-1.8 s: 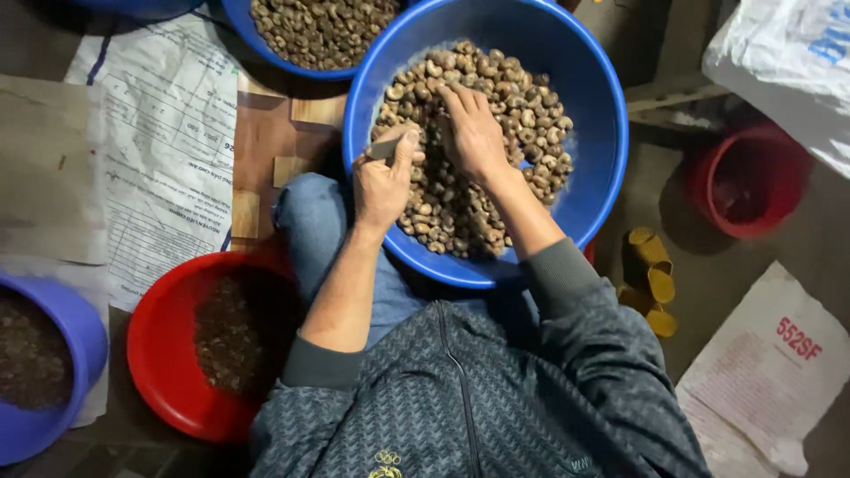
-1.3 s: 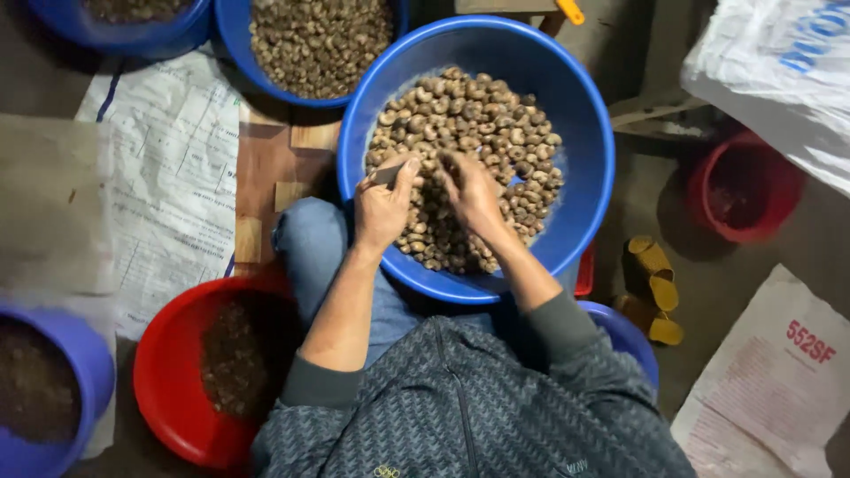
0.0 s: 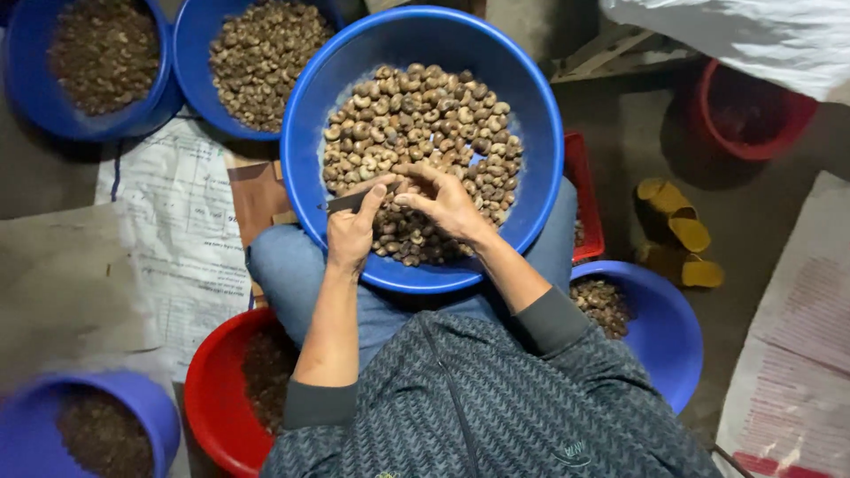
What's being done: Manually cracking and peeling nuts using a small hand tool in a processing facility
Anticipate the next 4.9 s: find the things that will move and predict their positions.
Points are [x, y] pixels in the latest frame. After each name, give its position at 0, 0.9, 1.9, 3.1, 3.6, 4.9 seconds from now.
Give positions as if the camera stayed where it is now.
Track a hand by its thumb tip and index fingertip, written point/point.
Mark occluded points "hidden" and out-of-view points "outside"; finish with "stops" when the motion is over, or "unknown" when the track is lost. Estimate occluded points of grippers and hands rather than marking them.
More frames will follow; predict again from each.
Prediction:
small flat metal peeling knife: [349, 202] [348, 201] [355, 204] [359, 204] [346, 198] [324, 200]
left hand: [385, 188]/[393, 183] [380, 187]/[389, 178] [392, 188]/[398, 181] [392, 188]/[398, 180] [375, 185]/[382, 180] [337, 181]/[346, 171]
right hand: [399, 205]/[399, 171] [400, 198]/[408, 166] [403, 197]/[409, 179] [412, 187]/[411, 171] [609, 222]/[609, 225] [379, 160]/[367, 138]

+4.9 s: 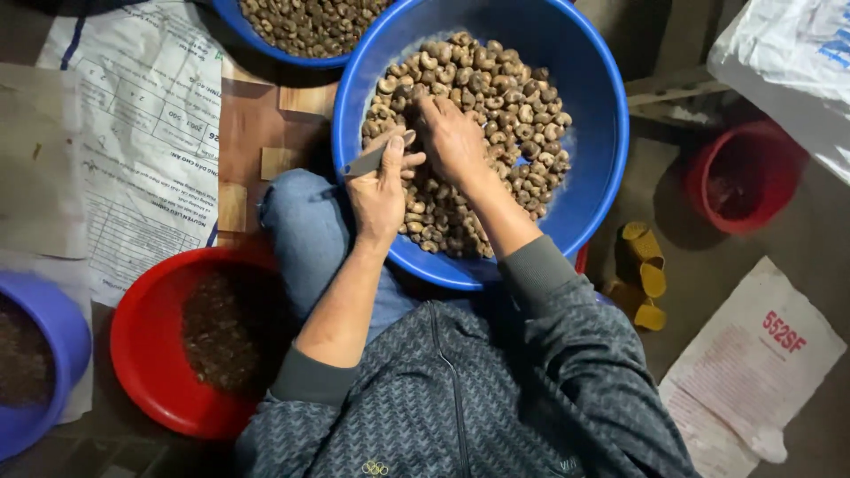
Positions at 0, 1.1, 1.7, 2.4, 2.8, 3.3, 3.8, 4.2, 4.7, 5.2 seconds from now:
small flat metal peeling knife: [373, 159] [402, 170] [409, 175] [412, 178] [401, 177] [411, 180] [410, 179] [401, 172] stops
left hand: [397, 143]/[405, 133] [442, 165]/[453, 161] [450, 169]/[461, 165] [454, 176]/[463, 166] [445, 172]/[448, 166] [451, 170]/[456, 161] [451, 170]/[457, 162] [442, 166]/[447, 160] [433, 161]/[439, 156] [430, 163]/[434, 157]
right hand: [424, 126]/[419, 97] [458, 176]/[467, 153] [456, 181]/[464, 150] [467, 178]/[473, 148] [450, 185]/[462, 153] [449, 181]/[454, 153] [466, 170]/[455, 144] [464, 173]/[454, 147] [619, 268]/[624, 260] [635, 280]/[652, 275]

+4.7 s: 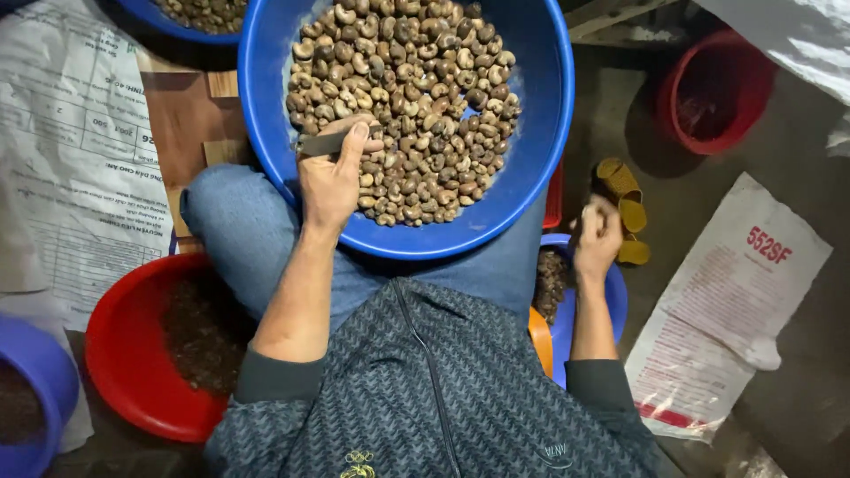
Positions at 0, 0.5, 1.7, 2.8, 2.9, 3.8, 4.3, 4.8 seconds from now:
left hand: [361, 127]/[368, 121] [361, 130]/[366, 123] [382, 135]/[390, 126] stops
right hand: [587, 210]/[591, 201] [606, 220]/[623, 212] [398, 131]/[386, 110] [411, 133]/[393, 109] [401, 139]/[395, 107] [395, 146]/[399, 108] [400, 145]/[397, 111] [414, 134]/[416, 104]

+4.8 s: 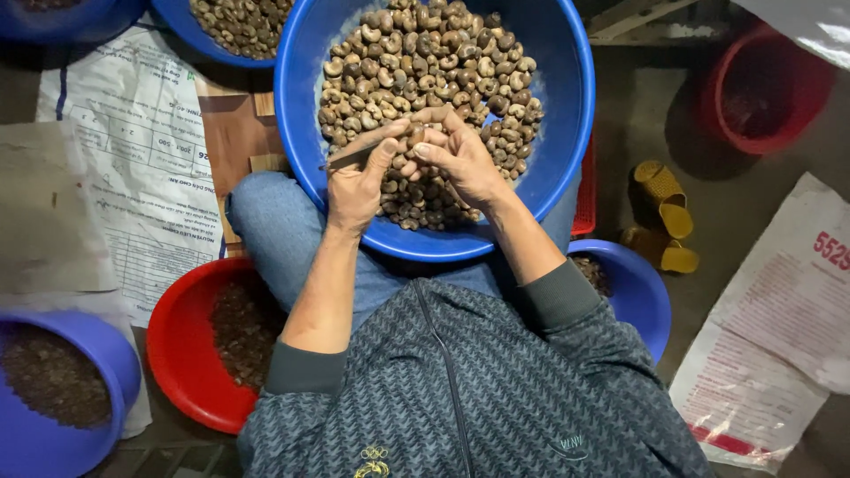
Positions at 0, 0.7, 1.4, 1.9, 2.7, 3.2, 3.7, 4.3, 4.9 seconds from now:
left hand: [395, 141]/[400, 129] [382, 139]/[390, 132] [385, 139]/[391, 133] [369, 137]/[374, 128] [404, 147]/[411, 136] [393, 146]/[402, 138] [391, 148]/[401, 140] [402, 132]/[406, 132] [390, 146]/[397, 137]
right hand: [429, 139]/[431, 110] [611, 168]/[617, 153] [599, 163]/[607, 146] [406, 129]/[405, 112] [417, 149]/[416, 114] [416, 153]/[417, 118] [421, 148]/[418, 119] [424, 141]/[419, 113] [419, 147]/[413, 133]

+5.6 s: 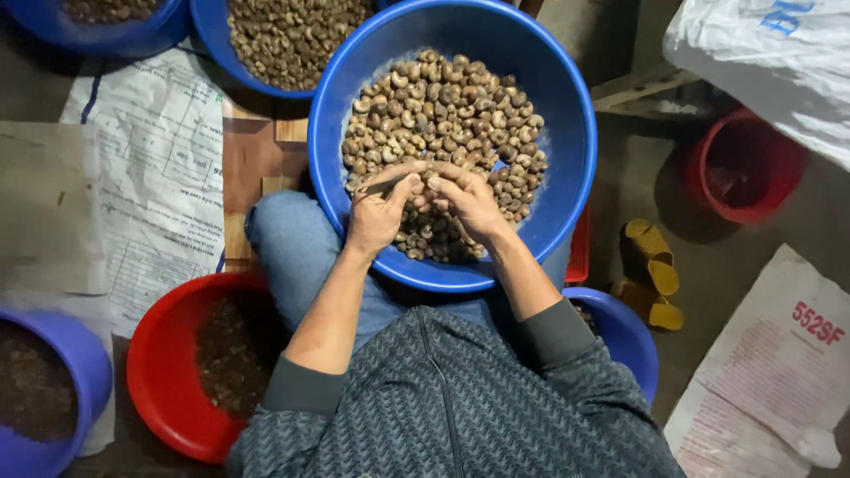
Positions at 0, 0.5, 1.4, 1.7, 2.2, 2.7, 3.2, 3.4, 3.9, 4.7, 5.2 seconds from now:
left hand: [418, 178]/[425, 172] [403, 169]/[411, 166] [404, 172]/[408, 165] [406, 174]/[411, 168] [424, 181]/[432, 176] [424, 179]/[430, 173] [421, 178]/[427, 174] [421, 178]/[428, 174] [417, 180]/[423, 175] [409, 177]/[415, 168] [398, 172]/[404, 163]
right hand: [431, 181]/[423, 166] [612, 245]/[605, 238] [496, 163]/[494, 145] [458, 156]/[461, 143] [433, 190]/[432, 179] [439, 187]/[437, 176] [434, 189]/[435, 171] [437, 186]/[435, 169] [443, 186]/[451, 165] [621, 275]/[634, 270] [428, 161]/[445, 148]

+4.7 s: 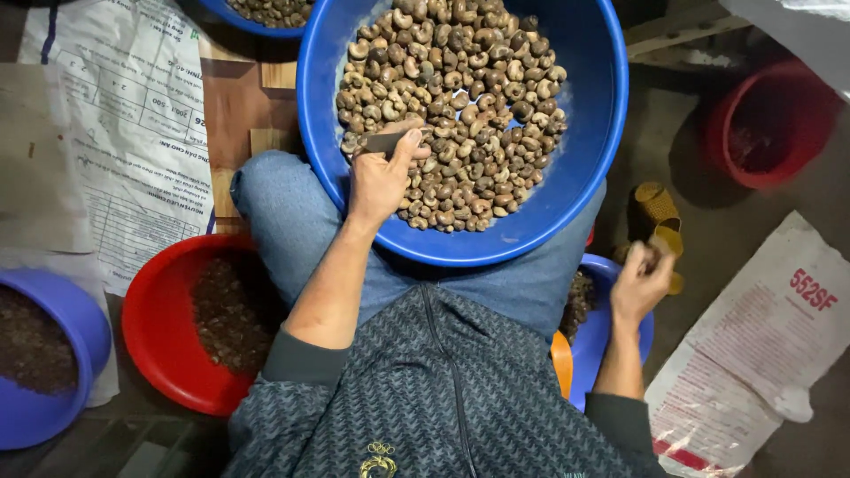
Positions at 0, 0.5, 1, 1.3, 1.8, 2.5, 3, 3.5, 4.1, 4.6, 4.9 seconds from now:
left hand: [414, 133]/[420, 124] [401, 127]/[408, 117] [398, 125]/[404, 117] [403, 125]/[410, 118] [417, 131]/[426, 123] [414, 128]/[422, 120] [419, 131]/[428, 121] [409, 128]/[421, 121] [421, 132]/[433, 125] stops
right hand: [635, 245]/[649, 241] [434, 114]/[453, 100] [441, 139]/[448, 128] [432, 137]/[435, 116] [436, 135]/[432, 113] [434, 137]/[433, 118] [438, 135]/[433, 125] [441, 135]/[436, 114] [436, 139]/[436, 116] [428, 145]/[436, 122] [430, 144]/[441, 126]

